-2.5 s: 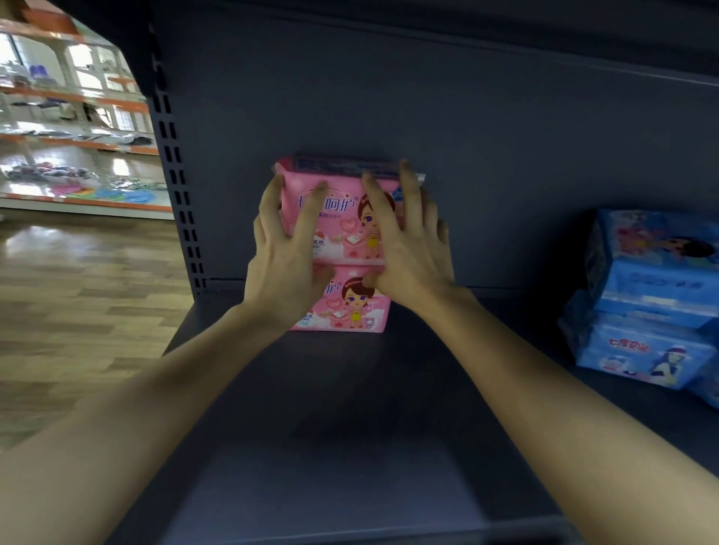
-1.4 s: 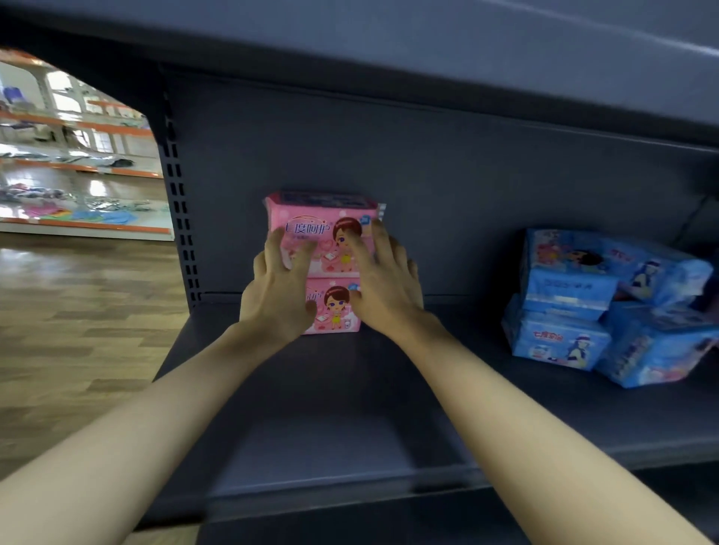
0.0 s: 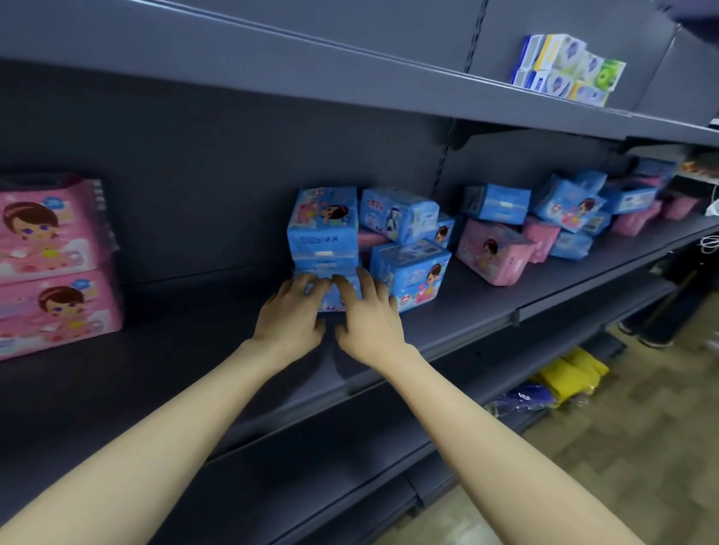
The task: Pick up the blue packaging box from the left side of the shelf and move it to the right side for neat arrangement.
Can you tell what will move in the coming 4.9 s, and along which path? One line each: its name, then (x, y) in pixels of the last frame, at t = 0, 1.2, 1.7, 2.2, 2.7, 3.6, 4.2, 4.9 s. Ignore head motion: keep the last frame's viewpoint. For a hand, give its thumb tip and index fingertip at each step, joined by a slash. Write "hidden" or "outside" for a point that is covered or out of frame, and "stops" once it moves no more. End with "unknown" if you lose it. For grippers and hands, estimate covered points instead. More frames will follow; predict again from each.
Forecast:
blue pad pack with cartoon girl: (324, 225) (324, 225) (330, 221) (396, 187) (503, 211) (489, 256) (501, 265) (501, 265)
left hand: (322, 314)/(329, 273) (320, 260)/(294, 202) (329, 247)/(305, 214) (380, 230)/(358, 188) (487, 232)/(475, 207) (467, 283)/(466, 261) (417, 239)/(399, 199) (408, 231)/(386, 200)
right hand: (343, 322)/(337, 269) (340, 261)/(345, 209) (332, 252)/(340, 217) (398, 240)/(407, 207) (489, 252)/(507, 230) (473, 286)/(477, 259) (423, 241)/(431, 204) (409, 228)/(415, 193)

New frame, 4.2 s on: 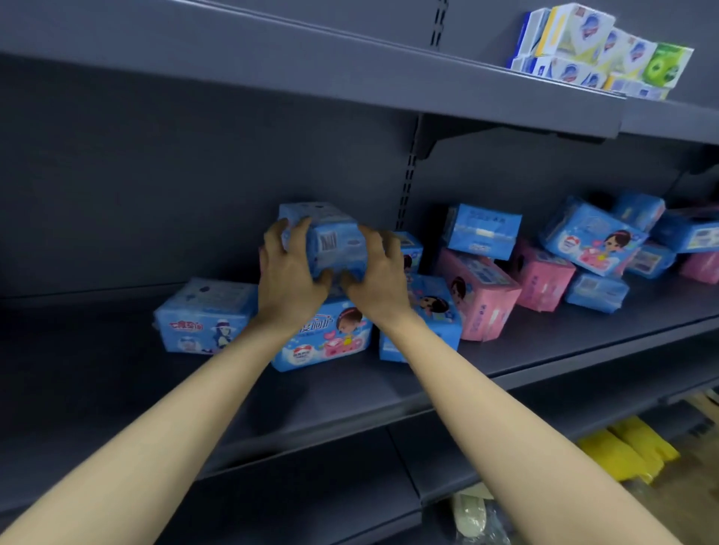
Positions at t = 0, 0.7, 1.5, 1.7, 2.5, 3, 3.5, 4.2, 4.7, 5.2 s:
light blue pad pack with barcode end: (322, 237) (320, 232) (402, 228) (410, 237) (415, 256) stops
large blue pad pack with cartoon girl: (324, 334) (324, 334) (324, 334) (324, 334) (324, 334) (324, 318) (320, 298) (386, 196) (423, 200) (416, 194)
left hand: (326, 271)/(305, 218) (321, 259)/(300, 219) (389, 254)/(378, 216) (400, 262)/(389, 226) (341, 278)/(330, 227) (321, 299)/(283, 254) (306, 309)/(276, 247) (367, 235)/(358, 196) (390, 217)/(398, 215) (391, 223)/(402, 201)
right hand: (340, 274)/(359, 227) (325, 256)/(341, 210) (423, 255)/(419, 221) (435, 263)/(430, 231) (362, 276)/(354, 260) (362, 289)/(353, 282) (344, 277)/(343, 257) (405, 227)/(422, 189) (449, 239)/(457, 218) (439, 233)/(442, 204)

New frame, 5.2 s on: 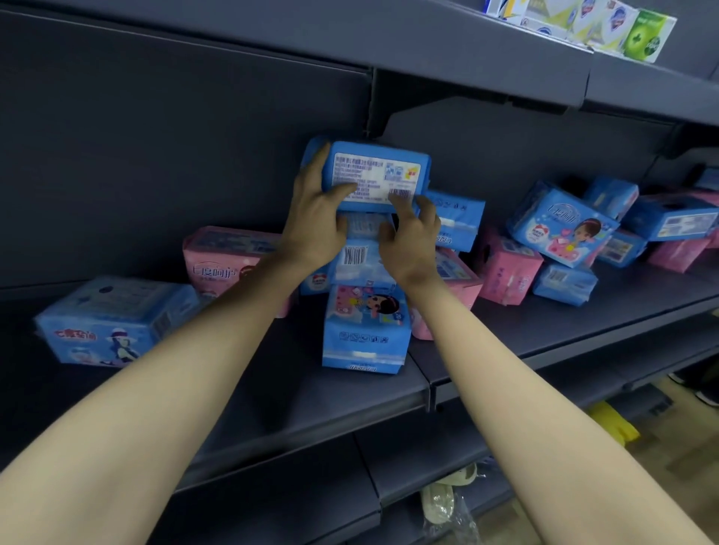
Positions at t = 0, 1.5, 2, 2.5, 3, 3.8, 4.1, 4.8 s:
large blue pad pack with cartoon girl: (368, 176) (348, 194) stops
pink pad pack with cartoon girl: (234, 265) (240, 269) (239, 266) (234, 260) (249, 267) (253, 298) (254, 285) (180, 254)
left hand: (335, 210)/(347, 184) (235, 278)/(202, 222) (235, 282)/(212, 229) (225, 263)/(210, 203) (226, 280)/(217, 228) (233, 309)/(196, 256) (227, 287)/(197, 237) (155, 247)/(124, 169)
right hand: (390, 222)/(394, 189) (264, 291)/(278, 247) (257, 284)/(266, 244) (257, 282)/(265, 242) (263, 280)/(300, 237) (280, 306)/(295, 257) (282, 287)/(296, 235) (221, 239)/(224, 189)

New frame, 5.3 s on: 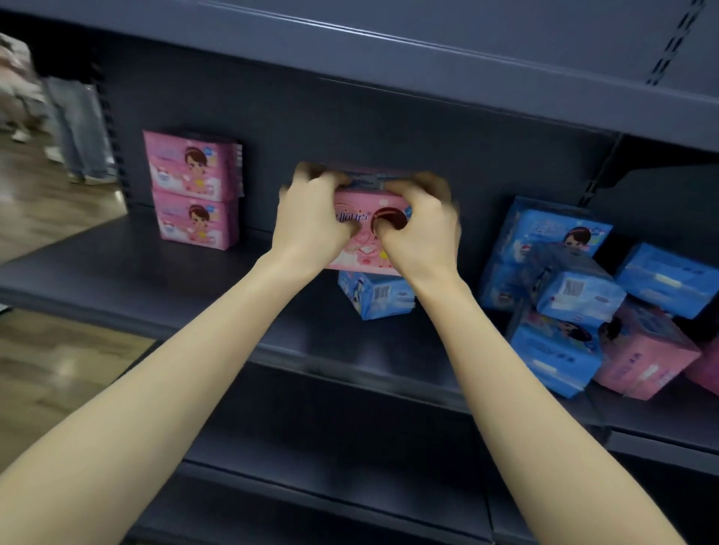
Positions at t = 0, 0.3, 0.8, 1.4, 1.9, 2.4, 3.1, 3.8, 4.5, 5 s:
pink pad pack with cartoon girl: (366, 225) (307, 219) (255, 224) (268, 243) (281, 253) (285, 244) (291, 239) stops
left hand: (355, 220)/(346, 174) (290, 214)/(277, 169) (219, 219)/(214, 178) (219, 237)/(229, 206) (235, 239)/(248, 212) (234, 244)/(249, 220) (238, 245)/(253, 217) (220, 274)/(244, 239) (355, 297)/(377, 268) (474, 333)/(498, 301)
right hand: (382, 214)/(381, 181) (313, 209)/(308, 175) (242, 212)/(238, 175) (259, 254)/(253, 218) (276, 266)/(272, 225) (281, 258)/(277, 222) (287, 252)/(287, 219) (281, 269)/(282, 226) (371, 367)/(396, 315) (509, 364)/(529, 317)

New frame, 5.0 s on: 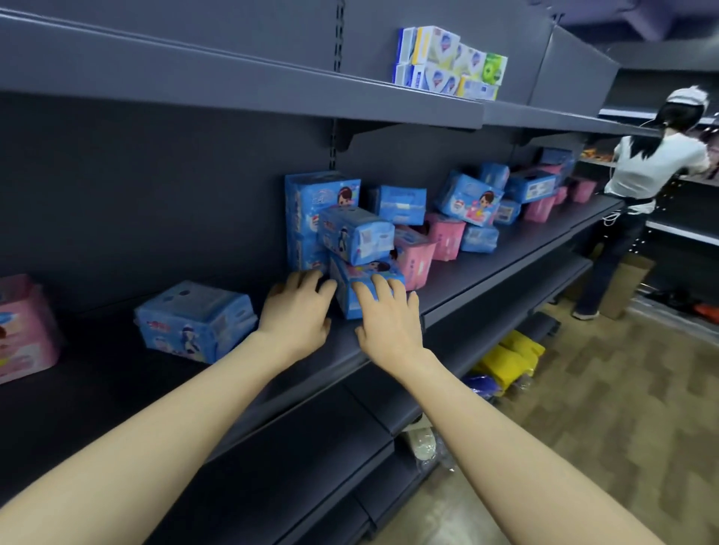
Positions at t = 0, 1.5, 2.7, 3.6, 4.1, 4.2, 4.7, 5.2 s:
pink pad pack with cartoon girl: (412, 256) (412, 249) (429, 258) (444, 273) (441, 273) (441, 272) (439, 273) (447, 276)
left hand: (330, 311)/(331, 275) (418, 263)/(414, 240) (426, 268)/(407, 253) (437, 282)/(410, 237) (432, 279)/(425, 244) (428, 278)/(425, 244) (424, 278)/(427, 245) (434, 279)/(434, 249)
right hand: (364, 317)/(357, 275) (418, 268)/(417, 239) (438, 244)/(444, 234) (466, 274)/(468, 258) (443, 281)/(449, 250) (445, 281)/(447, 250) (447, 282)/(444, 247) (450, 283)/(449, 250)

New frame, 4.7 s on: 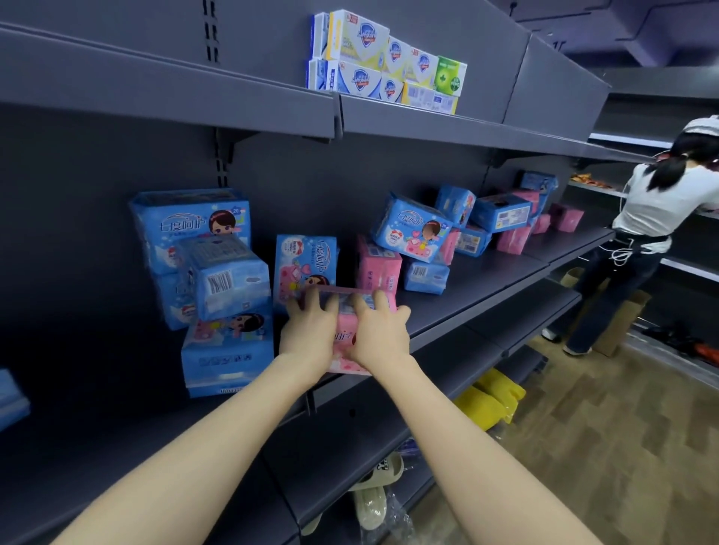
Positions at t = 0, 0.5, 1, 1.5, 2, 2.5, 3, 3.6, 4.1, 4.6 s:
pink pad pack with cartoon girl: (345, 329) (352, 335) (343, 362) (270, 518) outside hidden hidden outside outside outside
left hand: (321, 337)/(331, 291) (331, 341)/(337, 298) (328, 369)/(329, 320) (243, 528)/(236, 420) outside unknown
right hand: (354, 342)/(356, 294) (354, 346)/(360, 299) (343, 374)/(366, 320) (275, 536)/(329, 479) outside unknown

